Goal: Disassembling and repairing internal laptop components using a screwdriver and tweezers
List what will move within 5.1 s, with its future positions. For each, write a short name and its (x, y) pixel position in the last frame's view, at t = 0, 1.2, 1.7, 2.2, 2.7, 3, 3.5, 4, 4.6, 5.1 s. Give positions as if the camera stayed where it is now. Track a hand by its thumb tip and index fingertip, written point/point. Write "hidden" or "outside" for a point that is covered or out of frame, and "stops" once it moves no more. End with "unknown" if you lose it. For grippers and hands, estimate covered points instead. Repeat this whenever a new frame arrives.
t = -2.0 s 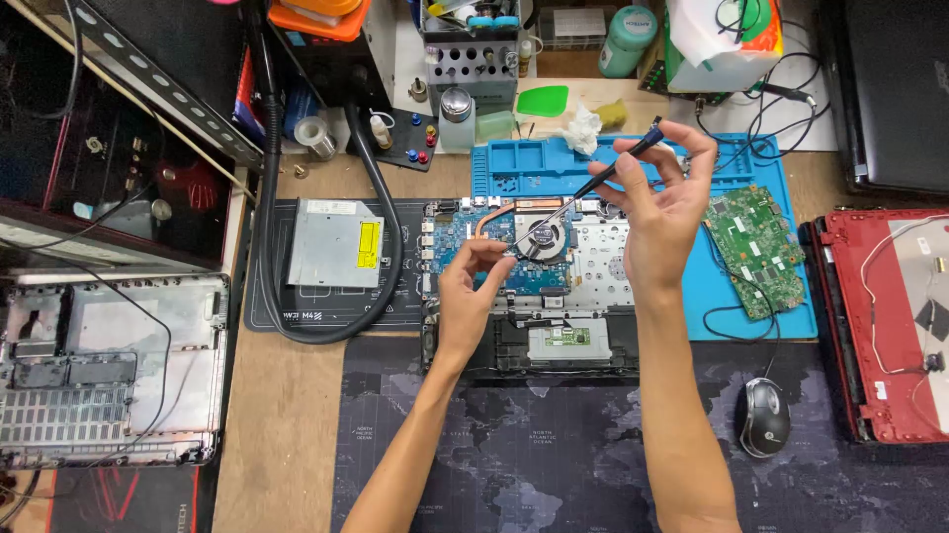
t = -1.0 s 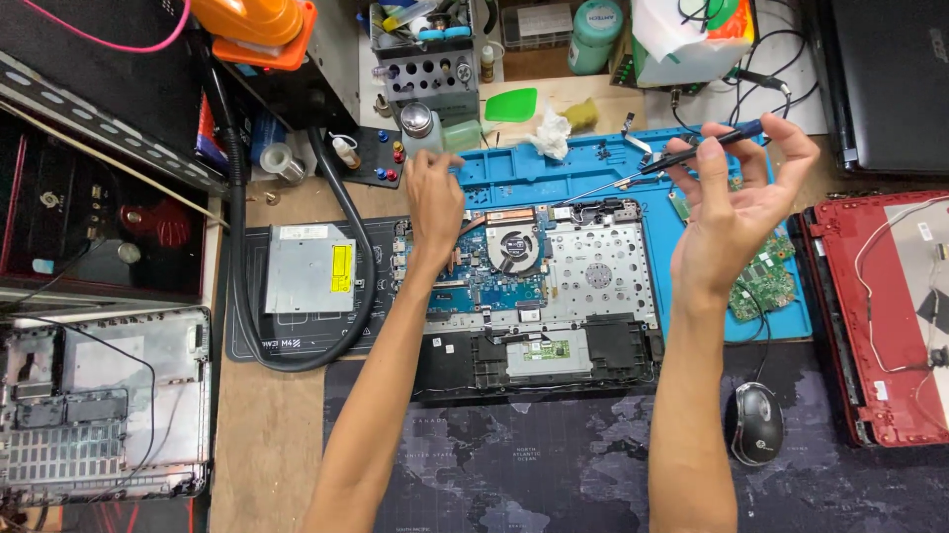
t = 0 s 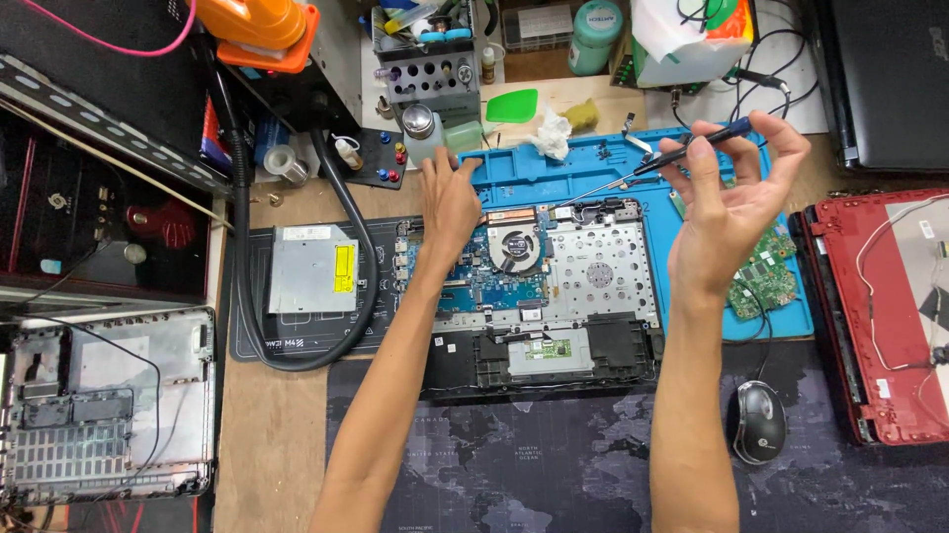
dark blue precision screwdriver: (670, 157) (392, 132) (392, 101) hidden hidden hidden hidden hidden hidden hidden
flat black pry tool: hidden hidden hidden hidden hidden hidden (635, 248) (610, 289) (571, 307) (572, 308)
left hand: (454, 184)/(474, 158) (384, 233)/(397, 210) (380, 232)/(396, 210) (385, 231)/(399, 210) (384, 231)/(400, 211) (384, 232)/(400, 212) (397, 233)/(410, 212) (526, 274)/(538, 257) (532, 269)/(539, 267) (533, 270)/(539, 269)
right hand: (700, 138)/(750, 126) (403, 143)/(402, 147) (402, 119)/(382, 86) (521, 218)/(514, 210) (411, 101)/(410, 83) (412, 90)/(415, 92) (628, 244)/(617, 227) (591, 290)/(601, 286) (557, 299)/(558, 297) (558, 302)/(557, 303)

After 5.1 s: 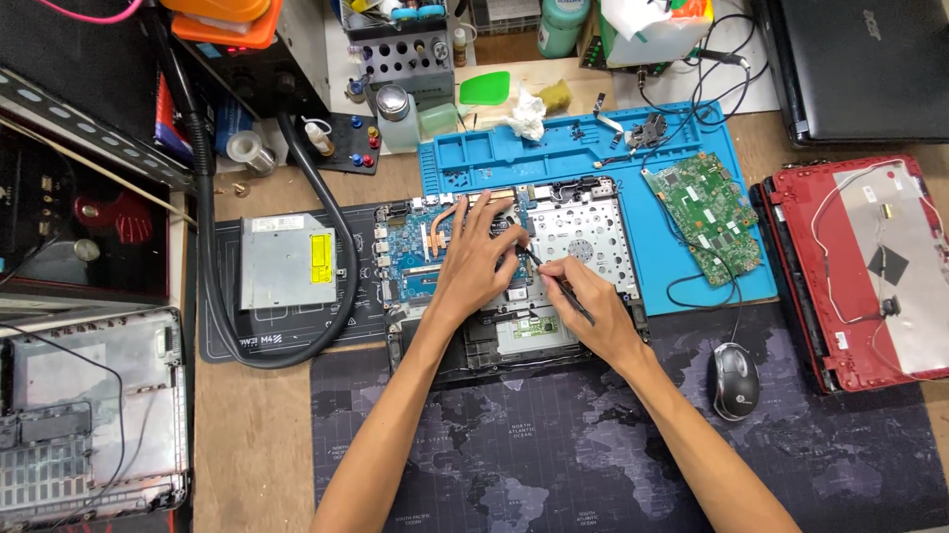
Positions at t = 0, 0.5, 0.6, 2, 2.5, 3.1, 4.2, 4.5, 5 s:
laptop cooling fan: (507, 225) (507, 225) (507, 225) (504, 226) (498, 229) (501, 226) (464, 290) (385, 293) (282, 223)
flat black pry tool: (558, 284) (557, 284) (557, 284) (560, 283) (573, 258) (573, 259) hidden hidden (275, 189)
left hand: (516, 250)/(522, 249) (513, 252)/(521, 248) (512, 252)/(522, 248) (511, 250)/(518, 243) (494, 253)/(496, 220) (493, 239)/(496, 224) (342, 271)/(285, 247) (338, 281)/(287, 255) (337, 290)/(279, 275)
right hand: (544, 279)/(543, 280) (541, 276)/(540, 278) (541, 276)/(541, 279) (542, 273)/(538, 271) (552, 246)/(547, 244) (559, 238)/(544, 240) (447, 329)/(446, 277) (376, 328)/(361, 282) (295, 252)/(286, 232)

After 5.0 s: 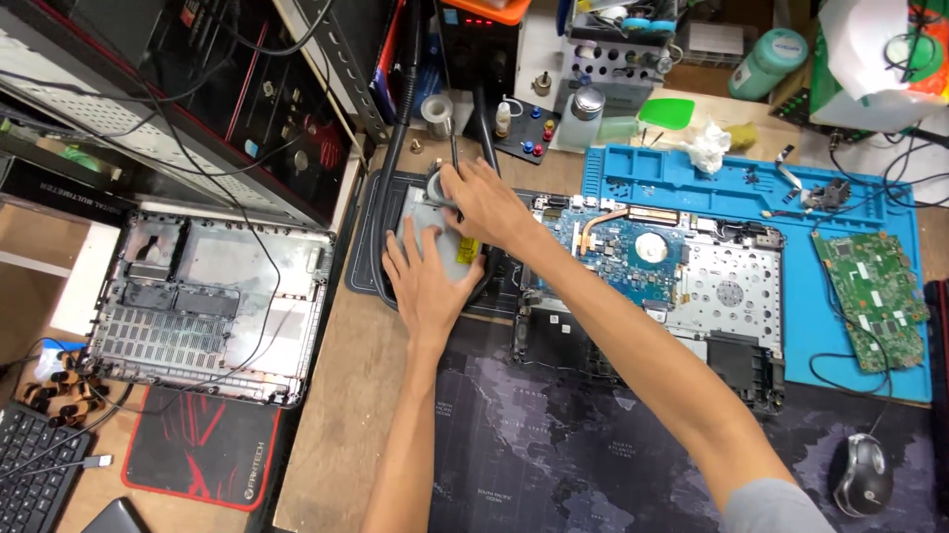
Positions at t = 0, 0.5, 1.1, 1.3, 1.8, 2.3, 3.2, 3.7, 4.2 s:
dark blue precision screwdriver: hidden hidden hidden hidden hidden hidden (885, 175) (834, 172) (827, 175)
laptop cooling fan: (443, 187) (459, 168) stops
flat black pry tool: (455, 154) (529, 200) (618, 127) (618, 75) (610, 57) hidden hidden hidden hidden
left hand: (483, 261)/(437, 232) (483, 260)/(438, 234) (483, 258)/(439, 233) (483, 258)/(438, 234) (483, 258)/(438, 233) (484, 258)/(439, 232) (476, 248)/(472, 241) (642, 248)/(640, 239) (710, 234)/(710, 221)
right hand: (448, 216)/(453, 195) (513, 187)/(515, 181) (622, 111)/(654, 80) (661, 62)/(652, 55) (629, 40)/(629, 33) (580, 90)/(600, 66) (892, 160)/outside (827, 172)/(882, 143) (829, 173)/(878, 142)

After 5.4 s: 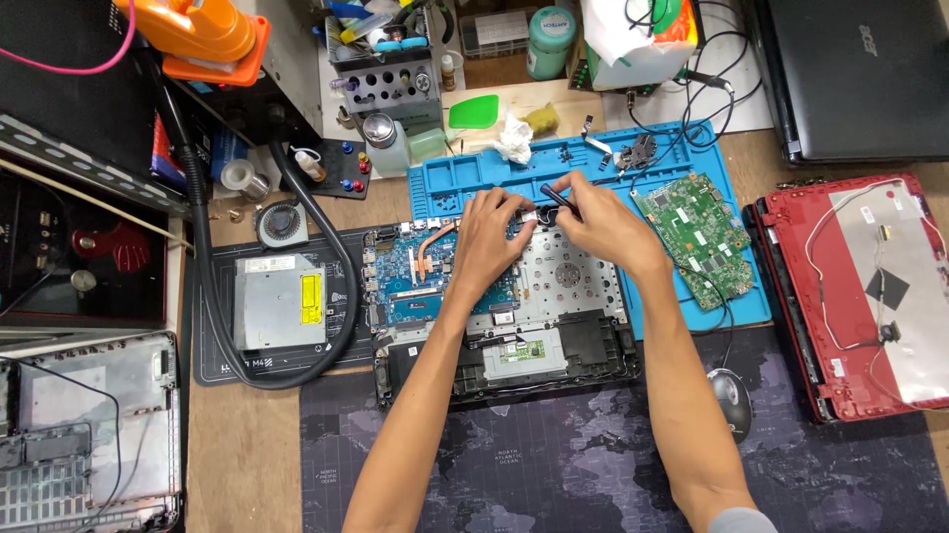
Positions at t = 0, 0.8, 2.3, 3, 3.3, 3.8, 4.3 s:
dark blue precision screwdriver: (555, 197) (583, 148) (556, 164) (560, 166) (561, 169) (559, 168) (560, 160)
right hand: (562, 213)/(557, 192) (582, 147)/(602, 113) (544, 157)/(574, 139) (563, 153)/(576, 139) (567, 152)/(583, 140) (561, 157)/(575, 138) (565, 151)/(585, 121)

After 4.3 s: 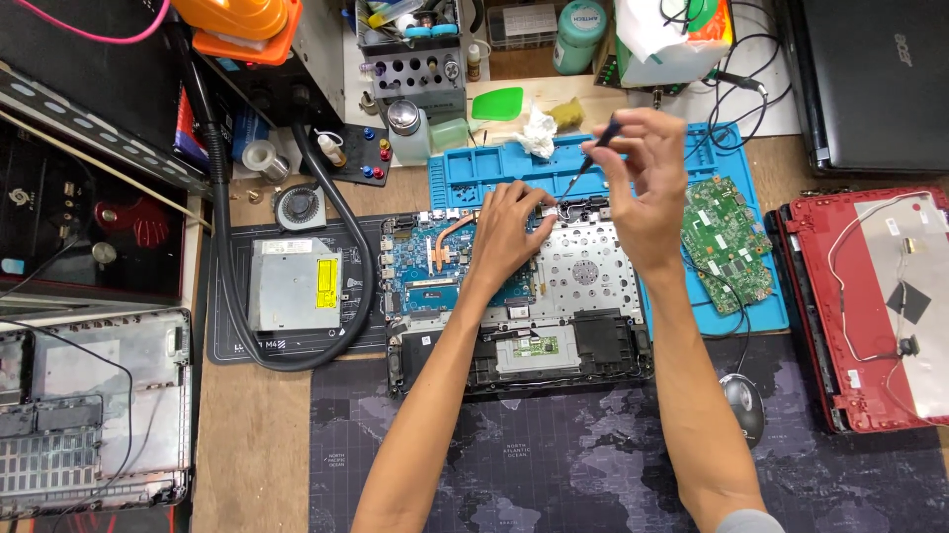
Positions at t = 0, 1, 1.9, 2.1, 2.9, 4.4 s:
dark blue precision screwdriver: (593, 152) (654, 136) (673, 135) (674, 137) (634, 149) hidden
left hand: (553, 218)/(552, 207) (445, 182)/(449, 202) (453, 177)/(448, 176) (433, 161)/(455, 146) (397, 227)/(397, 213) (409, 238)/(409, 227)
right hand: (599, 144)/(622, 114) (684, 113)/(737, 91) (701, 111)/(761, 89) (706, 114)/(765, 94) (659, 126)/(713, 106) (442, 115)/(404, 72)

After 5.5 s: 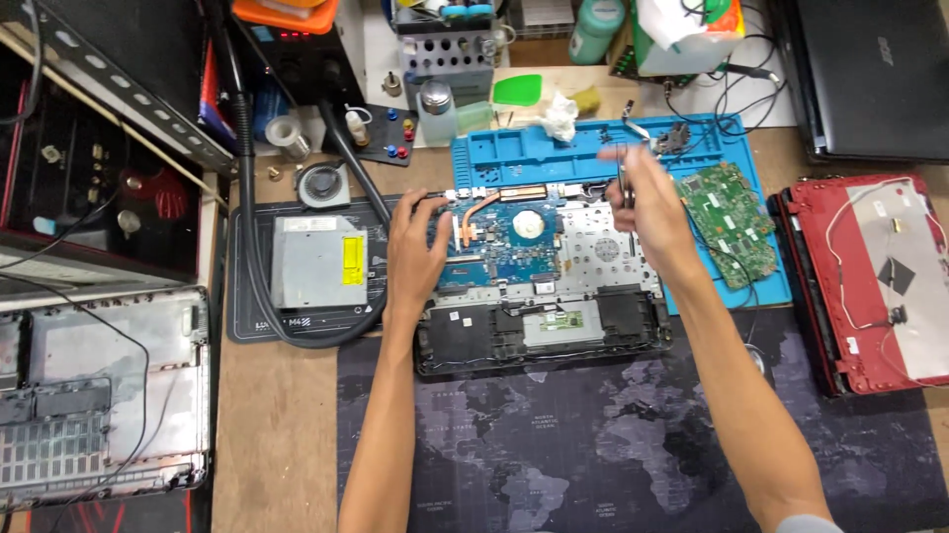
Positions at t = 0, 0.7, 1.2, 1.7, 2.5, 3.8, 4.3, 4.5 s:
black pointed tweezers: (624, 181) (603, 227) (605, 231) (602, 226) (602, 226) (609, 229) (606, 230) (601, 234)
left hand: (448, 214)/(449, 204) (569, 198)/(572, 180) (571, 198)/(569, 188) (572, 197)/(571, 189) (571, 197)/(571, 190) (543, 191)/(552, 180) (428, 241)/(439, 231) (438, 246)/(441, 233)
right hand: (635, 149)/(606, 149) (599, 235)/(600, 214) (602, 238)/(601, 218) (599, 231)/(597, 210) (603, 232)/(601, 213) (603, 232)/(604, 213) (602, 233)/(602, 215) (596, 240)/(595, 222)

